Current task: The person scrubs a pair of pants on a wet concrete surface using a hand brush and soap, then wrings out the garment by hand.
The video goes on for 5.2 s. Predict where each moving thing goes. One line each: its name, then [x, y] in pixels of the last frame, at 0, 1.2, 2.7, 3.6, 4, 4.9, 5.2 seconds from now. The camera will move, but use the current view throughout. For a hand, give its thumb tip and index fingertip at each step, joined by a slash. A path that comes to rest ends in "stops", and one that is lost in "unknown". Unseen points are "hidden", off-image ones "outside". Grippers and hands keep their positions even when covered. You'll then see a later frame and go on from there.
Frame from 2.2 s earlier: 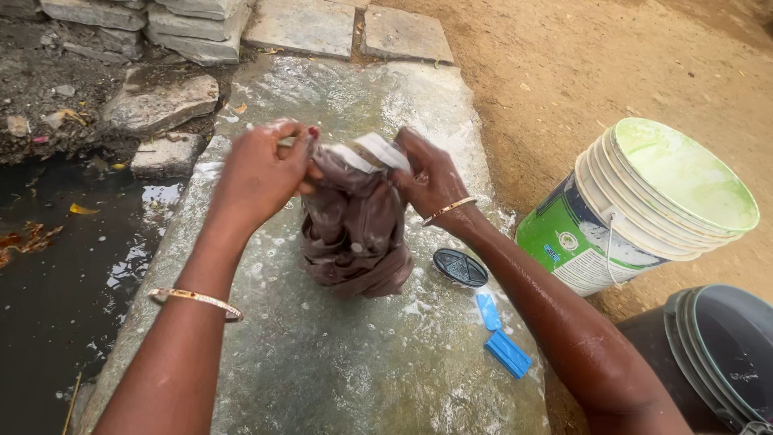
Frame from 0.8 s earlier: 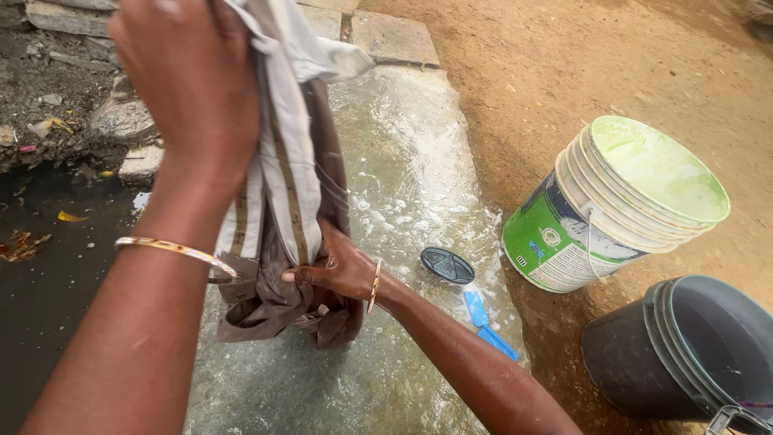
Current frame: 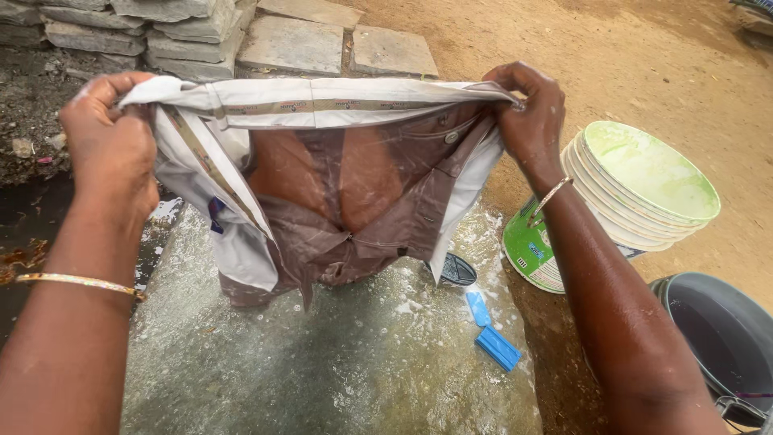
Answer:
brown pants with white pockets: [344, 199] [372, 150] [301, 288] [263, 297] [265, 302] stops
dark oval scrub brush: [454, 268] [454, 268] [453, 270] [451, 253] stops
left hand: [148, 95]/[154, 84] [257, 24]/outside [384, 347]/[383, 306] [360, 339]/[346, 295] [334, 374]/[318, 316] [335, 367]/[318, 314] [336, 368]/[317, 315]
right hand: [499, 95]/[487, 87] [624, 7]/[617, 7] [428, 280]/[429, 248] [426, 249]/[434, 237] [381, 264]/[379, 261] [403, 278]/[402, 279] [400, 274]/[402, 284]

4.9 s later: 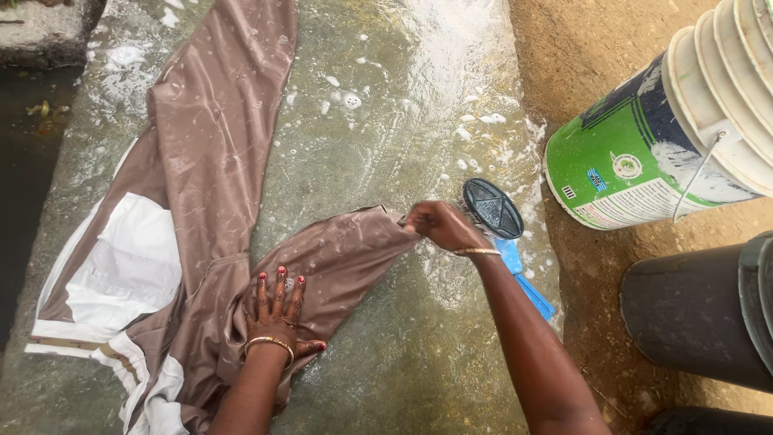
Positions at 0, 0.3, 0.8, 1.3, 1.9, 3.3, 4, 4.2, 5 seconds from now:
dark oval scrub brush: [493, 208] [493, 208] [493, 208] [493, 208] [493, 208] [340, 249] [439, 167] [316, 319] [445, 188]
left hand: [327, 351]/[300, 278] [327, 351]/[300, 279] [327, 353]/[300, 280] [328, 354]/[303, 281] [331, 353]/[307, 289] [311, 365]/[273, 297] [306, 369]/[265, 298] [301, 364]/[269, 297] [332, 360]/[301, 309]
right hand: [416, 229]/[414, 230] [412, 223]/[414, 236] [413, 173]/[407, 177] [414, 156]/[409, 168] [410, 199]/[415, 211] [330, 255]/[330, 231] [413, 174]/[418, 154] [319, 296]/[310, 281] [419, 197]/[436, 166]

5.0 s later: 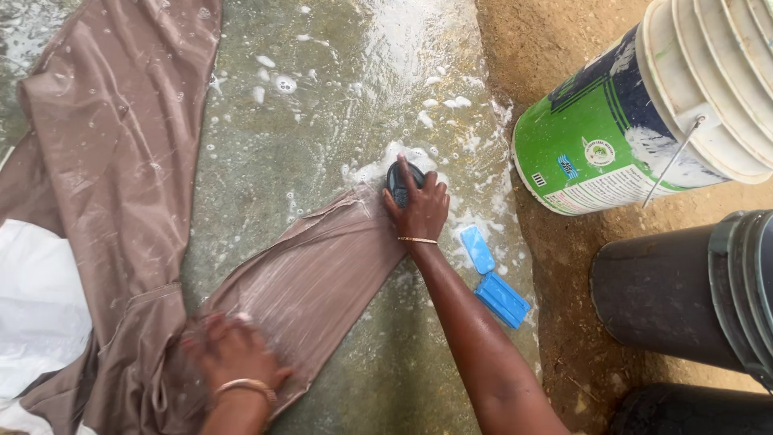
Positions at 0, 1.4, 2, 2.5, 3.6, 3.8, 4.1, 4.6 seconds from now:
brown pants with white pockets: [151, 296] [158, 303] [160, 302] [168, 294] [153, 283] [160, 287] [159, 279] [161, 270]
dark oval scrub brush: [407, 184] [424, 201] [415, 199] [366, 272] [369, 189] [383, 205] [370, 279] [339, 191]
left hand: [297, 380]/[258, 327] [344, 224]/[345, 215] [318, 284]/[293, 224] [357, 343]/[357, 326] [353, 338]/[354, 321] [356, 339]/[358, 323] [360, 341]/[358, 332] [271, 246]/[264, 218]
right hand: [381, 195]/[397, 160] [358, 275]/[371, 281] [382, 200]/[401, 160] [357, 267]/[351, 234] [359, 208]/[352, 193] [370, 208]/[363, 194] [350, 259]/[342, 245] [333, 215]/[328, 165]

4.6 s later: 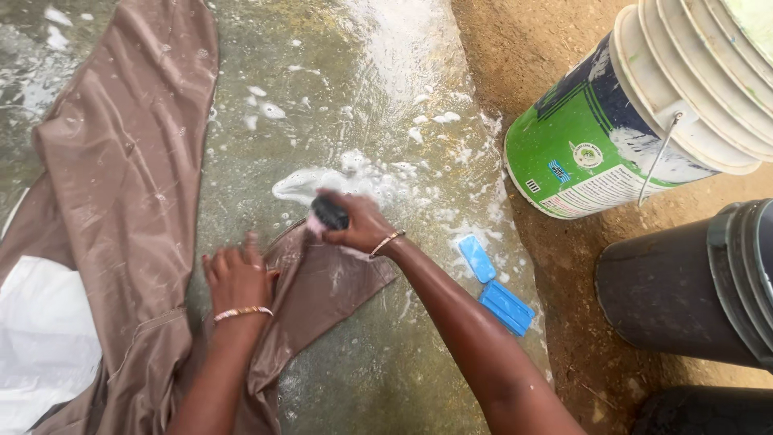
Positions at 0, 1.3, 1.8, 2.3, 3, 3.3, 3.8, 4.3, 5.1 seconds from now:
dark oval scrub brush: [331, 214] [340, 262] [310, 301] [338, 270] [331, 248] [383, 197] [355, 269] [347, 291] [354, 311]
left hand: [268, 272]/[261, 245] [290, 338]/[256, 296] [285, 345]/[253, 296] [285, 347]/[253, 298] [287, 348]/[259, 299] [281, 352]/[285, 317] [330, 355]/[323, 340] [337, 367]/[326, 349] [334, 361]/[326, 353]
right hand: [327, 238]/[320, 190] [318, 268]/[319, 261] [289, 289]/[282, 273] [317, 259]/[311, 241] [309, 262]/[294, 255] [345, 205]/[348, 174] [334, 296]/[318, 268] [316, 311]/[297, 284] [323, 318]/[304, 292]

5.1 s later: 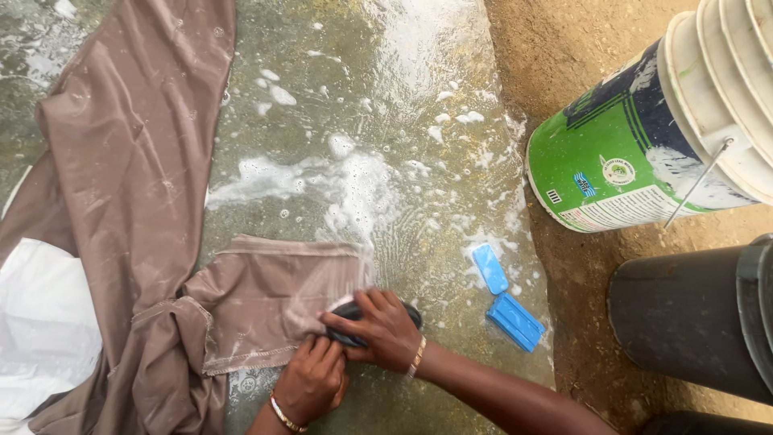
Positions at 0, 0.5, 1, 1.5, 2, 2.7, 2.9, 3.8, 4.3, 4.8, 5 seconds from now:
brown pants with white pockets: [163, 290] [170, 283] [154, 245] [182, 288] [162, 315] [145, 359] [143, 359] [133, 359] [141, 353] [150, 361] [145, 365]
dark oval scrub brush: [368, 321] [376, 316] [388, 209] [397, 203] [449, 216] stops
left hand: [343, 372]/[335, 362] [348, 379]/[341, 364] [237, 192]/[224, 185] [283, 329]/[284, 327] [320, 324]/[281, 266] [294, 370]/[265, 288] stops
right hand: [335, 325]/[317, 297] [339, 323]/[328, 292] [355, 204]/[366, 172] [369, 202]/[381, 169] [376, 211]/[367, 204] [299, 250]/[299, 226] [382, 223]/[378, 203] [313, 244]/[303, 239] [349, 246]/[354, 231] [342, 269]/[323, 251] [327, 277]/[312, 260]

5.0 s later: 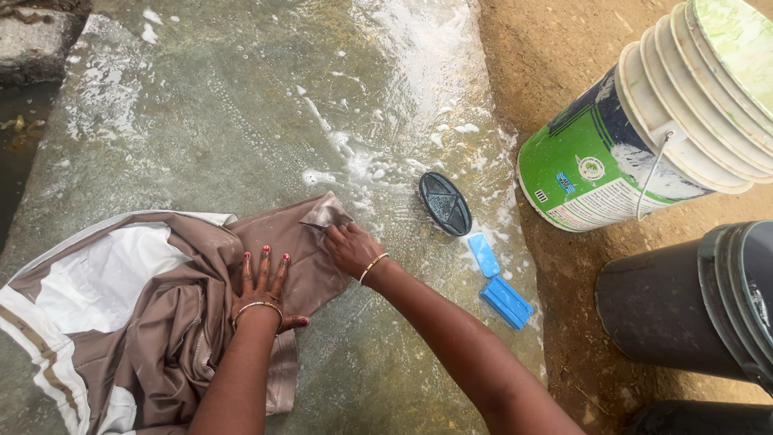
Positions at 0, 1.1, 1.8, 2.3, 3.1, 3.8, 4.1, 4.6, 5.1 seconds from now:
brown pants with white pockets: [181, 308] [202, 305] [202, 295] [191, 304] [180, 304] [191, 306] [201, 302] [189, 296] [191, 288]
dark oval scrub brush: [444, 203] [444, 203] [439, 210] [346, 241] [415, 209] [357, 280] [358, 277] [362, 301] [363, 284]
left hand: [309, 329]/[286, 256] [306, 334]/[285, 261] [300, 312]/[300, 273] [248, 321]/[253, 322] [343, 300]/[303, 248] [354, 321]/[311, 253] [355, 323]/[315, 253] [354, 324]/[315, 254] [355, 327]/[325, 258]
right hand: [336, 248]/[324, 234] [392, 248]/[402, 247] [416, 212]/[429, 180] [335, 239]/[331, 220] [396, 219]/[404, 184] [344, 291]/[331, 261] [350, 295]/[335, 260] [346, 313]/[328, 282] [345, 294]/[332, 262]

